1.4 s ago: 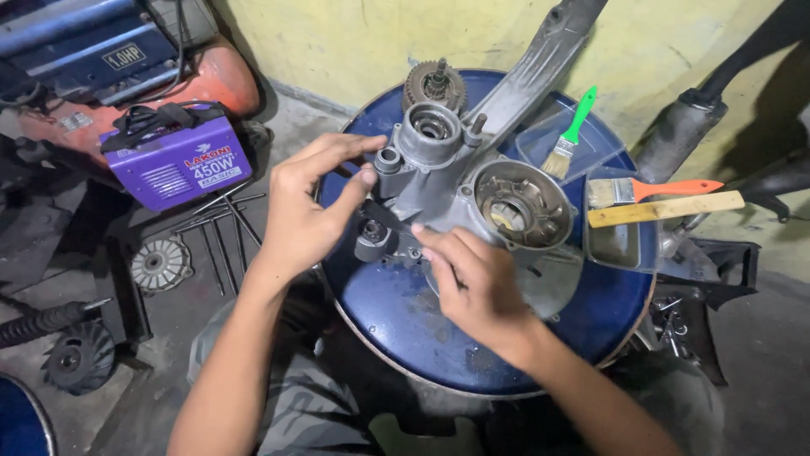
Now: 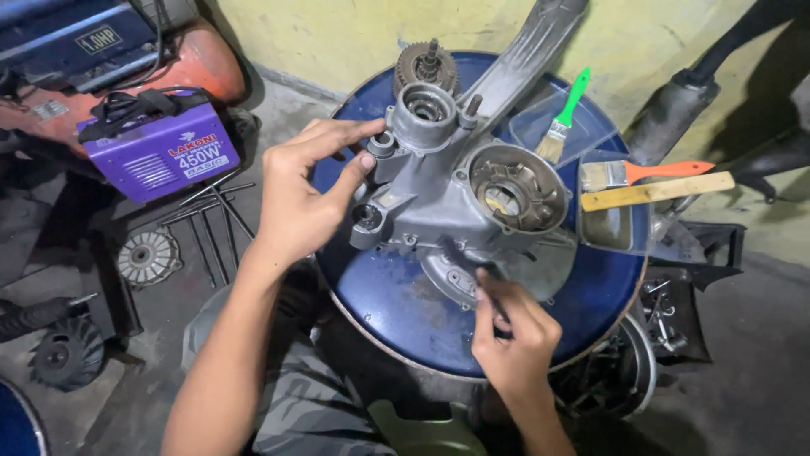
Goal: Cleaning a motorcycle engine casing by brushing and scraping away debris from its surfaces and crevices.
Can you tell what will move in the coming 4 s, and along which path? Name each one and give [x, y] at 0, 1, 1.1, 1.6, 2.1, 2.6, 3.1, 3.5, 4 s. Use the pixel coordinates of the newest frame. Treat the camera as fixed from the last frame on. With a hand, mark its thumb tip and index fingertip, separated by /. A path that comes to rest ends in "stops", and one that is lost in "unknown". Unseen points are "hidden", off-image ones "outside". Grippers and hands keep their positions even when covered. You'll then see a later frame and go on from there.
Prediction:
small black cleaning brush: [481, 285] [535, 291] [510, 259] [501, 274] [481, 259] [505, 285] [462, 295] [467, 229] [447, 231]
right hand: [487, 289]/[480, 277] [541, 303]/[535, 278] [514, 269]/[512, 251] [512, 287]/[506, 268] [486, 275]/[485, 255] [509, 290]/[505, 272] [469, 305]/[464, 286] [463, 234]/[460, 211] [458, 238]/[449, 218]

